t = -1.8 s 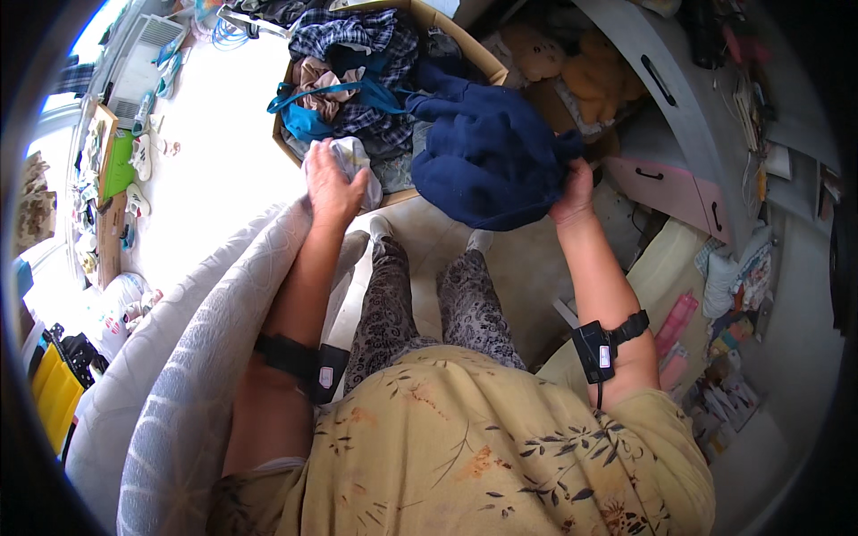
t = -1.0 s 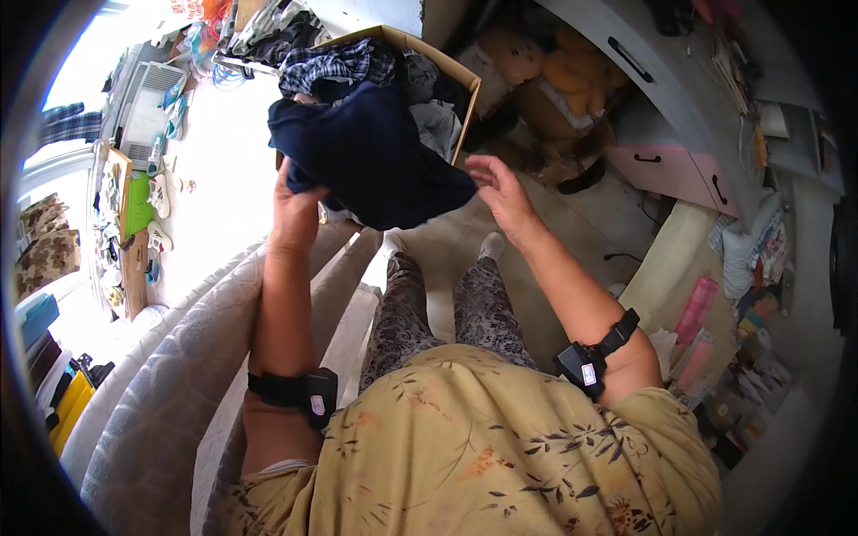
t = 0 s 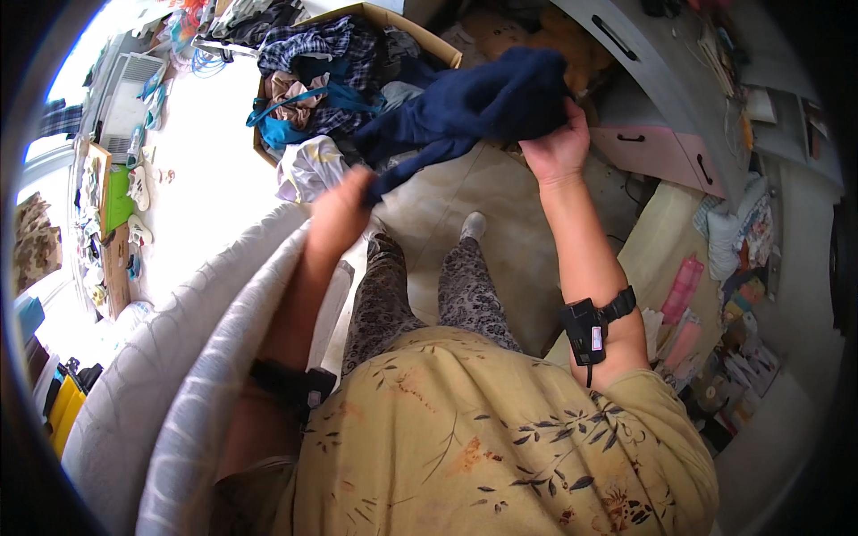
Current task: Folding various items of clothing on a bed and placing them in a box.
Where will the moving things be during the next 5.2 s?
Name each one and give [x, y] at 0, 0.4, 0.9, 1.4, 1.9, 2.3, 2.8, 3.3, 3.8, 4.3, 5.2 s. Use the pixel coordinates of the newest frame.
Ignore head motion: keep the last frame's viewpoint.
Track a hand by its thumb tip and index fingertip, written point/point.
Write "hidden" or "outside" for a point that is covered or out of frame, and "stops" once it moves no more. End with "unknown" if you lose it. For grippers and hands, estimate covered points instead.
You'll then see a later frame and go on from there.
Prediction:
navy blue sweater: [476, 107] [485, 118] [562, 88] [681, 96] [697, 107] [697, 133] [542, 88] [586, 168] [433, 200] [284, 228] [242, 223]
teal garment with strap: [292, 121] [292, 121] [292, 121] [292, 121] [292, 121] [292, 121] [292, 121] [292, 121] [292, 121] [292, 121] [344, 105]
beige-pink garment: [294, 98] [294, 98] [294, 98] [294, 98] [294, 98] [294, 98] [294, 98] [294, 98] [294, 98] [294, 98] [412, 80]
left hand: [369, 199]/[370, 176] [461, 144]/[462, 85] [410, 79]/[414, 46] outside unknown
right hand: [568, 98]/[546, 72] [565, 106]/[532, 71] [702, 152]/[702, 119] [799, 196]/[803, 173] [800, 200]/[788, 203] [797, 207]/[794, 202] [555, 264]/[544, 236] [526, 198]/[536, 142] [478, 203]/[454, 135] [335, 133]/[329, 113] [445, 89]/[454, 90]

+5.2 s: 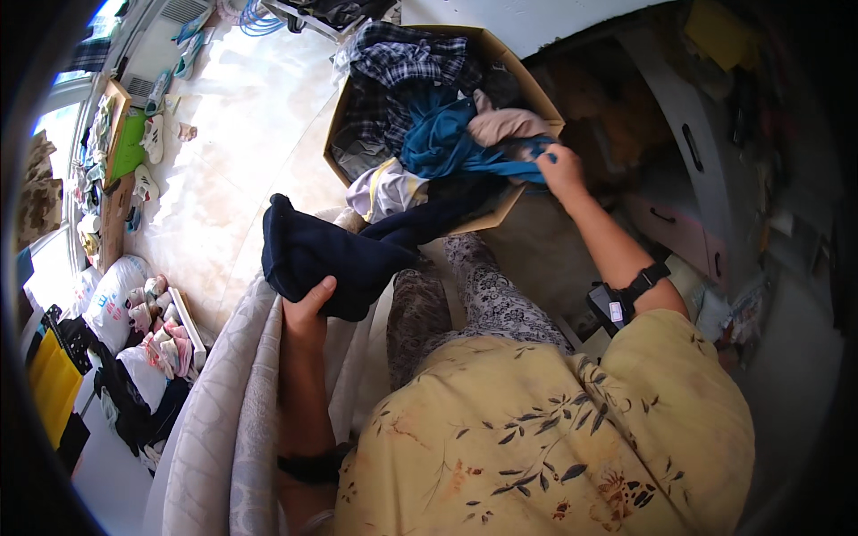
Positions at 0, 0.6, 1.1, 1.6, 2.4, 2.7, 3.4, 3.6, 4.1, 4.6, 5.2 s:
navy blue sweater: [335, 261] [344, 256] [339, 274] [300, 330] [321, 351] [322, 341] [337, 316] [338, 310] [342, 297] [348, 300] [354, 293]
blue plaid shirt: [409, 70] [409, 70] [409, 70] [409, 70] [409, 70] [409, 70] [404, 97] [407, 92] [414, 122] [454, 140] [633, 243]
teal garment with strap: [442, 137] [467, 127] [524, 92] [495, 107] [506, 109] stops
beige-pink garment: [504, 123] [515, 86] stops
white garment with yellow trim: [386, 190] [386, 190] [386, 190] [386, 190] [429, 205] stops
left hand: [333, 275]/[318, 235] [342, 273]/[325, 231] [322, 292]/[312, 248] [255, 360]/[255, 298] [290, 391]/[289, 314] [294, 381]/[297, 308] [299, 355]/[305, 277] [304, 353]/[309, 273] [314, 332]/[322, 257] [326, 338]/[334, 254] [314, 340]/[327, 250]
right hand: [540, 152]/[546, 153] [471, 169]/[473, 130] [546, 94]/[555, 77] [497, 129]/[497, 112] [447, 202]/[444, 178] [442, 207]/[440, 176] [407, 89]/[421, 39] [421, 112]/[424, 83] [438, 186]/[427, 147] [511, 166]/[492, 142] [703, 272]/[689, 247]

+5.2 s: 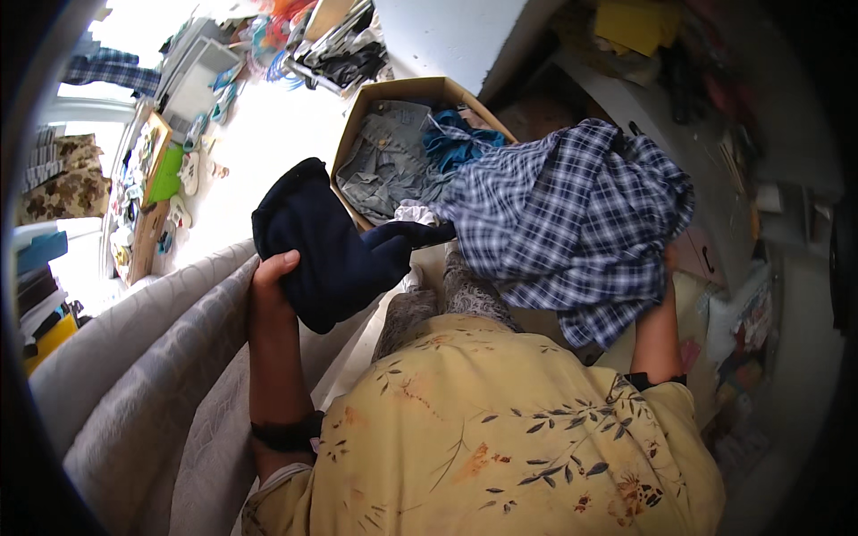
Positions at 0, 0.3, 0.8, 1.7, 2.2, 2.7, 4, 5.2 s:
navy blue sweater: [328, 251] [365, 238] [419, 245] [666, 349] [701, 359] [661, 344] stops
blue plaid shirt: [576, 221] [634, 310] [577, 365] [627, 500] [615, 515] [650, 483] [602, 379] [596, 366]
left hand: [290, 254]/[311, 215] [335, 256]/[366, 221] [456, 288]/[478, 264] [715, 384]/[710, 379] [731, 391]/[730, 390] [695, 362]/[689, 352] [554, 415]/[566, 398] [615, 459]/[629, 440]
right hand: [654, 233]/[636, 216] [697, 351]/[691, 322] [623, 411]/[623, 394] [624, 534]/[630, 527] [624, 533]/[626, 528] [655, 502]/[653, 499] [699, 436]/[701, 435] [721, 388]/[724, 379]

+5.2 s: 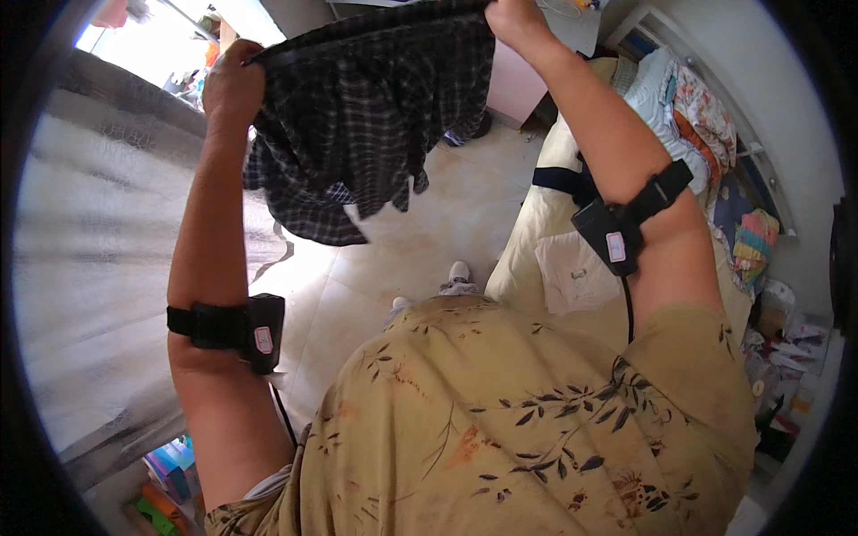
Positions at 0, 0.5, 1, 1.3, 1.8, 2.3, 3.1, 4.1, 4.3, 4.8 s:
blue plaid shirt: [362, 114] [383, 122] [363, 114] [374, 133] [371, 123] [403, 102] [388, 104] [412, 107] [418, 129] [436, 307]
left hand: [252, 64]/[258, 47] [239, 77]/[250, 63] [256, 26]/[245, 18] [279, 66]/[272, 54] [253, 51]/[238, 38] [307, 91]/[289, 60] [261, 61]/[254, 48] [232, 57]/[232, 50] [245, 163]/[246, 154] [353, 383]/[354, 375]
right hand: [478, 3]/outside [481, 7]/[463, 2] outside [526, 4]/outside outside [533, 9]/[521, 4] [527, 11]/[517, 1] outside [555, 114]/[541, 95] [521, 337]/[511, 328]

